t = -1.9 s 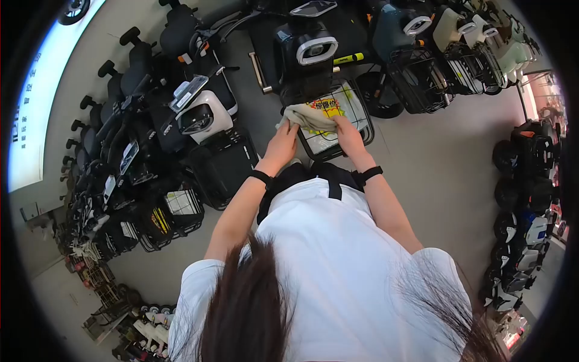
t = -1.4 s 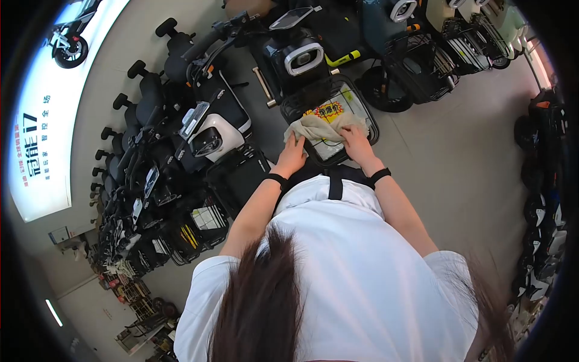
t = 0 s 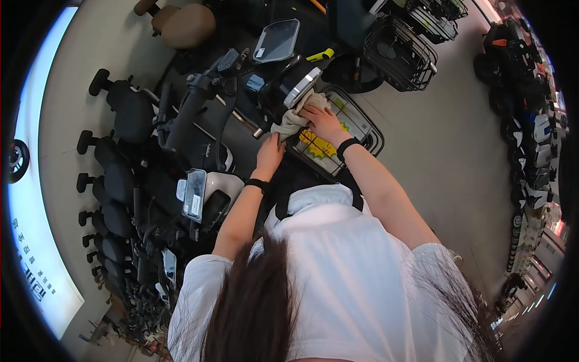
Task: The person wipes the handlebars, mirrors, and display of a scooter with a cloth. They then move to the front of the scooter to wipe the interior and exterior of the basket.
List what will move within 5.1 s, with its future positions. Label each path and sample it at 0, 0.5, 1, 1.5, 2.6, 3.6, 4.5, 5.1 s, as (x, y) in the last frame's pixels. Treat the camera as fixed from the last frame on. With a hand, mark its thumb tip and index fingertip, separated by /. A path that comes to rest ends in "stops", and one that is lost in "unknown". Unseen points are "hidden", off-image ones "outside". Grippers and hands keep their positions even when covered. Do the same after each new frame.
beige cleaning cloth: (294, 119) (302, 123) (280, 74) (273, 76) (274, 75) (281, 72) (297, 114) (210, 123)
left hand: (283, 144)/(277, 134) (283, 135)/(284, 126) (252, 99)/(246, 86) (251, 96)/(245, 79) (272, 98)/(268, 88) (266, 92)/(264, 80) (298, 153)/(294, 144) (196, 157)/(188, 136)
right hand: (310, 126)/(299, 114) (321, 124)/(311, 116) (296, 93)/(287, 79) (283, 87)/(284, 70) (292, 61)/(298, 59) (303, 62)/(307, 59) (311, 106)/(310, 99) (238, 141)/(219, 125)

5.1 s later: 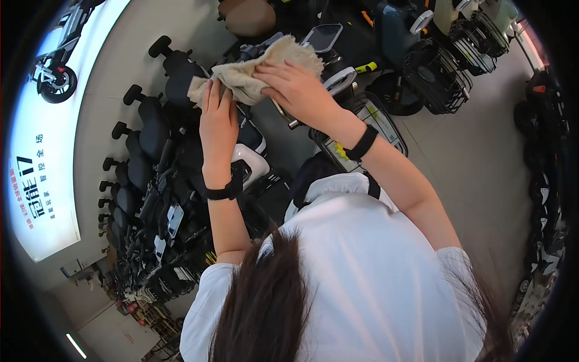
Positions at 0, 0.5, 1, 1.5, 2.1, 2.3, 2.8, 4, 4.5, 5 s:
beige cleaning cloth: (249, 76) (249, 70) (225, 99) (241, 78) (284, 27) (288, 41) (294, 37) (298, 30) (288, 45) (300, 61)
left hand: (231, 102)/(230, 84) (232, 74)/(232, 64) (209, 103)/(207, 90) (221, 85)/(221, 73) (254, 55)/(254, 40) (274, 51)/(284, 34) (279, 44)/(292, 27) (287, 40)/(290, 24) (271, 46)/(277, 31) (278, 72)/(285, 64)
right hand: (267, 93)/(255, 77) (261, 83)/(263, 69) (238, 128)/(242, 116) (264, 89)/(257, 75) (324, 27)/(315, 12) (314, 53)/(314, 44) (310, 37)/(317, 33) (317, 30)/(315, 28) (314, 60)/(309, 49) (342, 81)/(332, 64)

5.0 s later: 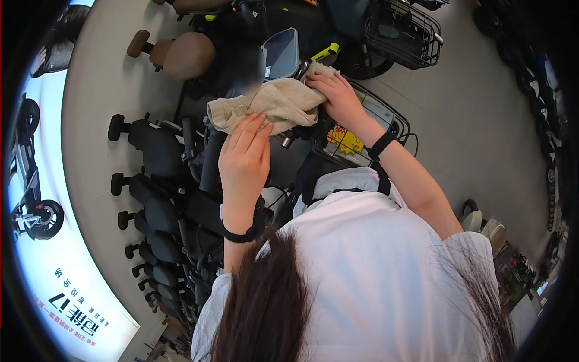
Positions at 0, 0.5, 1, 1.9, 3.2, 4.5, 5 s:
beige cleaning cloth: (276, 103) (256, 128) (269, 113) (263, 121) (259, 141) (266, 114) (256, 117)
left hand: (265, 137)/(269, 126) (267, 163)/(268, 153) (272, 146)/(259, 128) (256, 161)/(245, 155) (257, 168)/(246, 166) (260, 144)/(246, 144) (259, 144)/(245, 145)
right hand: (326, 97)/(308, 83) (292, 110)/(287, 98) (305, 89)/(298, 77) (267, 100)/(259, 78) (266, 126)/(252, 112) (278, 103)/(275, 87) (258, 131)/(257, 120)

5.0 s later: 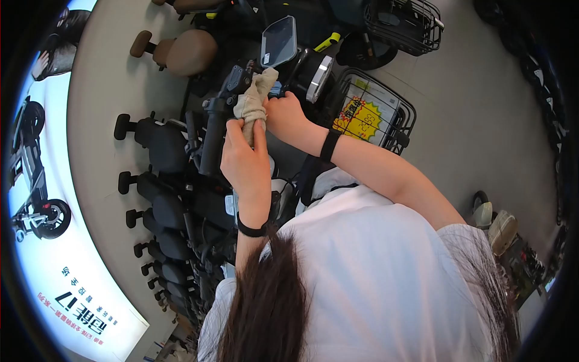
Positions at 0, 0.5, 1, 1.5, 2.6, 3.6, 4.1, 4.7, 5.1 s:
beige cleaning cloth: (254, 100) (266, 105) (262, 107) (259, 102) (254, 112) (214, 88) (228, 77) (218, 71) (224, 70)
left hand: (257, 124)/(243, 125) (257, 126)/(243, 124) (257, 143)/(246, 147) (252, 126)/(241, 130) (221, 156)/(216, 143) (211, 121)/(201, 122) (231, 124)/(219, 119) (214, 96)/(203, 91) (218, 107)/(205, 95)
right hand: (258, 115)/(257, 105) (299, 106)/(302, 106) (269, 80)/(255, 57) (262, 77)/(253, 57) (287, 89)/(277, 70) (235, 61)/(243, 67) (262, 62)/(267, 63) (230, 66)/(236, 55) (254, 60)/(255, 57)

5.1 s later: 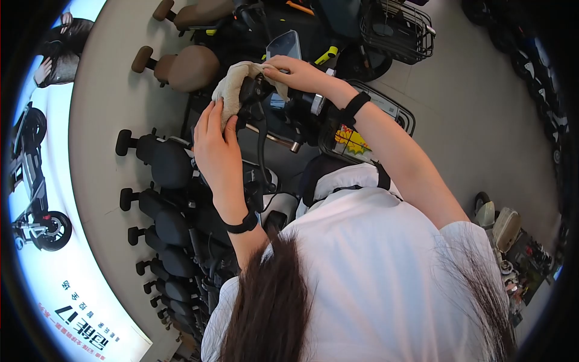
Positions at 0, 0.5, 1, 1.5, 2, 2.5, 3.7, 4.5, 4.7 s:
beige cleaning cloth: (235, 81) (220, 93) (240, 105) (256, 99) (238, 107) (253, 125) (307, 76) stops
left hand: (231, 116)/(218, 104) (215, 146)/(202, 149) (234, 134)/(216, 125) (260, 150)/(252, 132) (250, 150)/(247, 132) (256, 183)/(256, 170) (306, 97)/(302, 79) (300, 109)/(297, 95) (292, 110)/(297, 93)
right hand: (264, 72)/(262, 70) (249, 60)/(239, 49) (250, 74)/(242, 75) (267, 79)/(254, 70) (231, 121)/(217, 123) (273, 141)/(258, 136) (316, 61)/(307, 61) (311, 81)/(310, 67) (312, 71)/(315, 60)

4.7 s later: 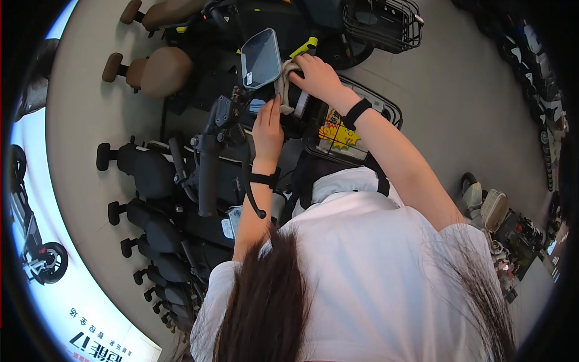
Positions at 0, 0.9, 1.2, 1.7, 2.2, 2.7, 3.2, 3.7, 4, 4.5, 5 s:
beige cleaning cloth: (286, 81) (272, 97) (275, 91) (275, 94) (275, 90) (265, 119) (313, 156) (365, 153) (387, 150) (374, 151) (390, 154)
left hand: (274, 117)/(278, 99) (237, 133)/(237, 120) (245, 118)/(240, 106) (257, 119)/(260, 105) (244, 107)/(239, 99) (259, 137)/(253, 124) (295, 173)/(294, 165) (346, 159)/(346, 151) (367, 166)/(368, 155) (364, 177)/(367, 159) (382, 177)/(383, 162)
right hand: (293, 74)/(296, 60) (280, 101)/(272, 86) (285, 87)/(280, 70) (285, 66)/(269, 59) (291, 81)/(292, 71) (280, 133)/(275, 119) (333, 154)/(322, 149) (382, 152)/(372, 148) (406, 142)/(397, 137) (390, 140)/(380, 141) (404, 147)/(395, 148)

